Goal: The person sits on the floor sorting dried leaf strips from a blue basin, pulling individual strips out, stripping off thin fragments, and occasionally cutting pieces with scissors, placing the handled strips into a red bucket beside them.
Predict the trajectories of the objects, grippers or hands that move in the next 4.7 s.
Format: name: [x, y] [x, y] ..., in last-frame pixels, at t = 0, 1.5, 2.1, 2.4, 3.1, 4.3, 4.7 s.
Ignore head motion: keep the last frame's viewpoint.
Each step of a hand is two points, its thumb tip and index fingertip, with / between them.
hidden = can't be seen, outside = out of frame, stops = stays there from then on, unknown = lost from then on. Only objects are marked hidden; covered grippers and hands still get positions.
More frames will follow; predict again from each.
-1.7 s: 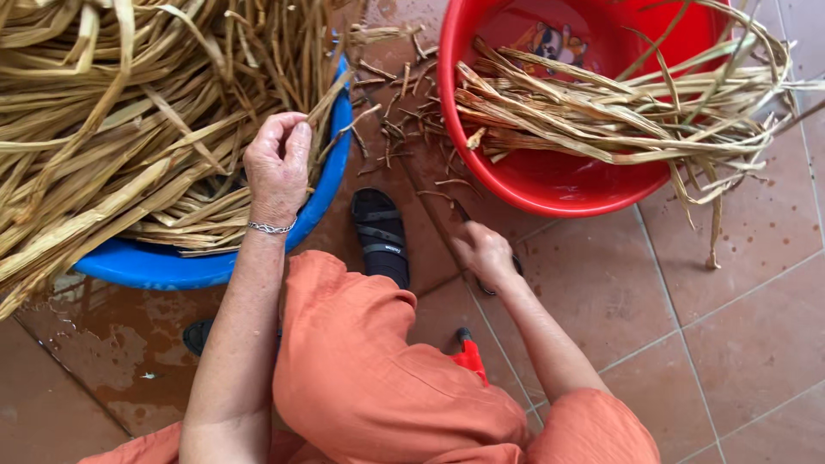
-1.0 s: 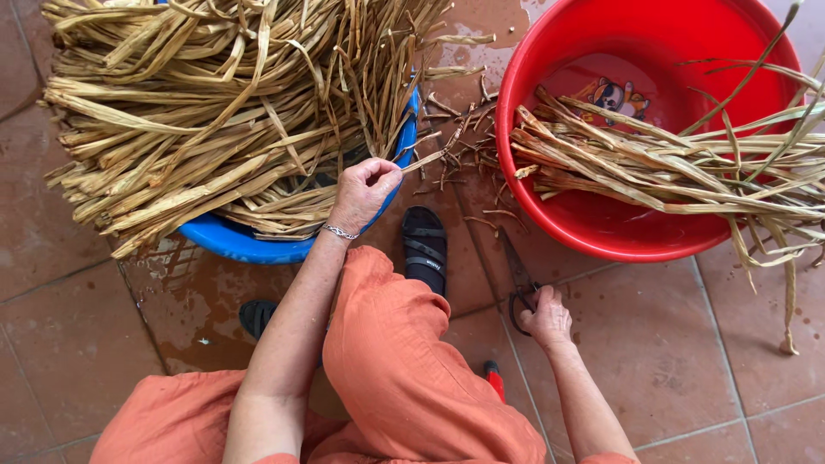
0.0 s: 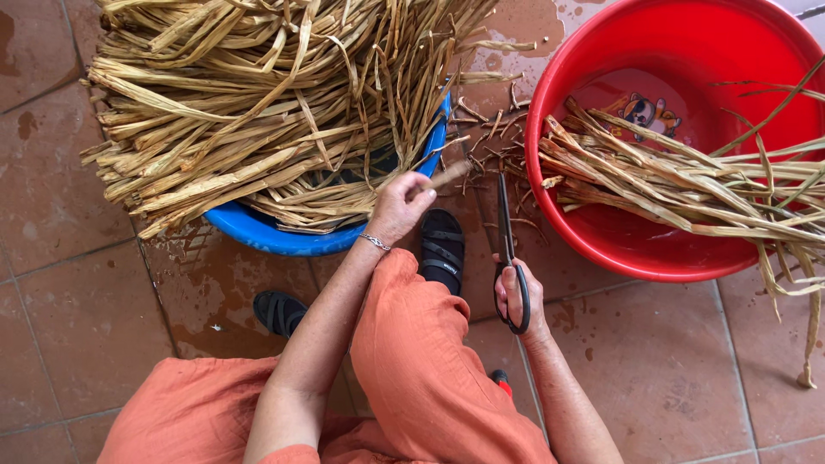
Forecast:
black scissors: [508, 258] hidden hidden [526, 285] stops
dried leaf strip: [425, 186] [427, 167] [449, 185] [563, 139] [758, 220] hidden hidden
dried leaf strip: hidden hidden hidden hidden [400, 155] [437, 151] [430, 130]
left hand: [435, 192]/[429, 183] [430, 171]/[431, 156] [524, 201]/[529, 161] [401, 160]/[400, 147] [398, 164]/[401, 166] [423, 161]/[429, 166] [398, 146]/[402, 149]
right hand: [508, 268]/[497, 259] [462, 167]/[455, 162] [476, 171]/[453, 166] [759, 161]/[724, 153] outside/[795, 212] [493, 95]/[483, 103] [567, 20]/[554, 33]

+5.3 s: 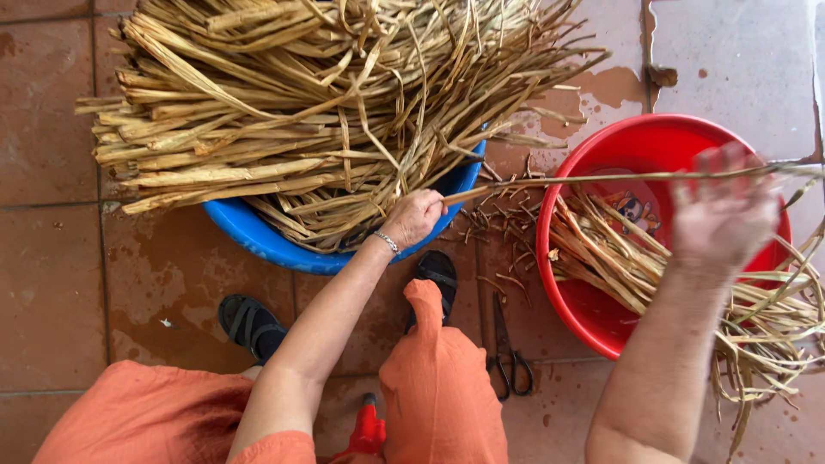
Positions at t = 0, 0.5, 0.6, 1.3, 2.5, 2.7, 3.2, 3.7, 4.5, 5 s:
dried leaf strip: [516, 186] [517, 200] [520, 193] [491, 126] [438, 138] [406, 150] [377, 176] [370, 176] [320, 188] [325, 159]
left hand: [445, 199]/[445, 208] [514, 211]/[513, 205] [518, 200]/[515, 199] [467, 148]/[471, 169] [371, 208]/[380, 209] [341, 196]/[335, 201] [333, 194]/[338, 188] [329, 195]/[337, 188] [269, 196]/[267, 201] [162, 216]/[167, 218]
right hand: [763, 191]/[744, 176] [553, 170]/[536, 168] [551, 164]/[536, 165] [594, 17]/[579, 28] [531, 25]/[524, 33] [449, 79]/[452, 79] [383, 178]/[389, 127] [392, 168]/[397, 146] [366, 182]/[368, 182] [435, 120]/[445, 123]

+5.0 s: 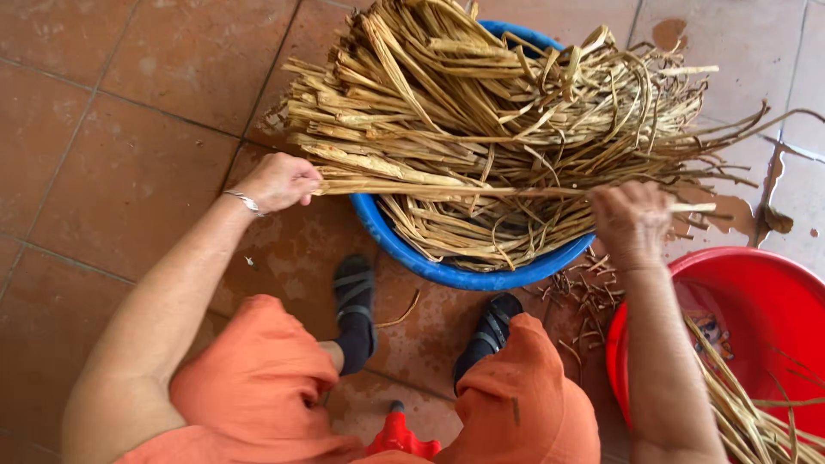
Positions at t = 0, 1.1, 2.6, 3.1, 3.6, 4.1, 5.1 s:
dried leaf strip: [477, 191] [466, 221] [730, 402] hidden hidden hidden hidden
dried leaf strip: hidden hidden [462, 224] [473, 196] [563, 193] [580, 217] [655, 212]
left hand: [318, 183]/[317, 186] [434, 228]/[426, 224] [454, 219]/[449, 219] [441, 195]/[439, 195] [476, 237]/[478, 218] [670, 85]/[669, 65] [616, 221]/[605, 244]
right hand: [589, 195]/[595, 200] [497, 224]/[495, 210] [687, 361]/[694, 354] [515, 235]/[493, 211] [694, 142]/[681, 122] [608, 159]/[601, 145] [809, 144]/[793, 144]

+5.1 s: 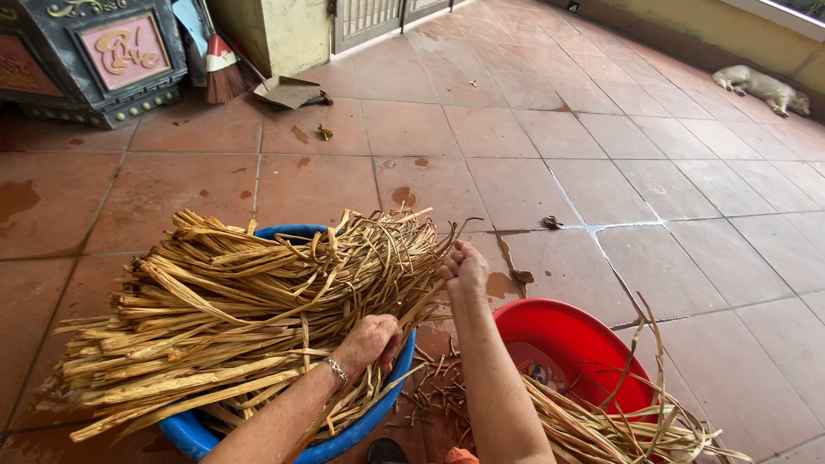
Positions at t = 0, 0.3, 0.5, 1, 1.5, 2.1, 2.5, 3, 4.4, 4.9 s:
dried leaf strip: [415, 307] [424, 327] [426, 336] [348, 312] [343, 285] [385, 299] [415, 317] [415, 336] [301, 361] [296, 396]
left hand: [393, 324]/[395, 344] [391, 347]/[391, 364] [383, 357]/[379, 376] [337, 324]/[340, 339] [336, 285]/[345, 303] [370, 312]/[373, 330] [374, 346]/[371, 364] [342, 368]/[337, 388] [256, 394]/[293, 360] [249, 403]/[276, 384]
right hand: [464, 236]/[457, 239] [500, 251]/[494, 253] [524, 264]/[518, 263] [500, 232]/[490, 236] [347, 257]/[334, 270] [430, 238]/[420, 243] [484, 254]/[478, 258] [517, 272]/[513, 272] [317, 366]/[318, 356] [307, 380]/[288, 362]

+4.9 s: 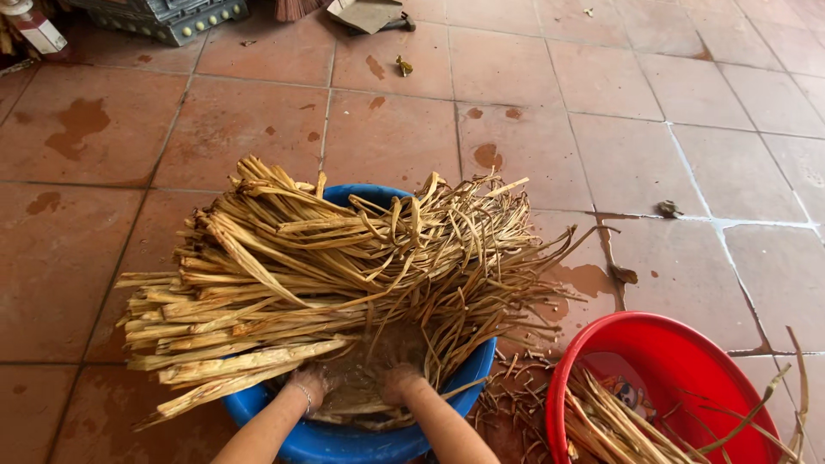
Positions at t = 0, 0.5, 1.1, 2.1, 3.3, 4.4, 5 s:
dried leaf strip: [361, 402] [418, 358] outside hidden hidden hidden hidden
dried leaf strip: hidden hidden hidden [395, 393] [490, 362] [612, 432] [619, 448]
left hand: [310, 401]/[339, 380] [322, 413]/[332, 377] [344, 417]/[346, 412] [354, 363]/[358, 370] [345, 387]/[348, 386] [612, 438]/[600, 447] outside
right hand: [375, 389]/[354, 361] [524, 289]/[515, 295] outside [500, 455]/[487, 456] [652, 317]/[646, 316] [655, 411]/[628, 413] [773, 394]/[759, 393]

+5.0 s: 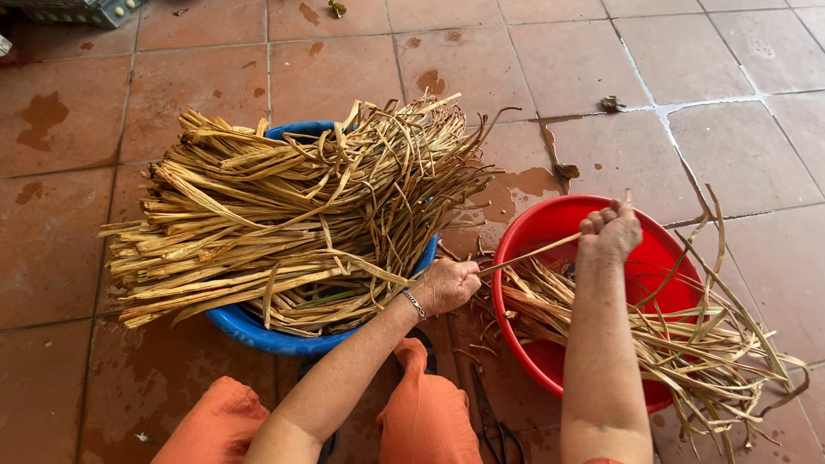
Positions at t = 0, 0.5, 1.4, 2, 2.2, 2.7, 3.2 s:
dried leaf strip: [509, 262] [517, 255] [457, 278] [461, 266] [456, 251] [443, 238] [425, 248]
left hand: [471, 275]/[469, 282] [436, 271]/[433, 279] [457, 284]/[454, 292] [445, 273]/[443, 278] [434, 260]/[431, 270] [380, 257]/[375, 263] [306, 273]/[305, 278]
right hand: [628, 199]/[617, 200] [702, 195]/[698, 189] [481, 249]/[469, 253] [552, 211]/[536, 211] [563, 197]/[551, 193] [616, 168]/[608, 160] [644, 185]/[629, 176]

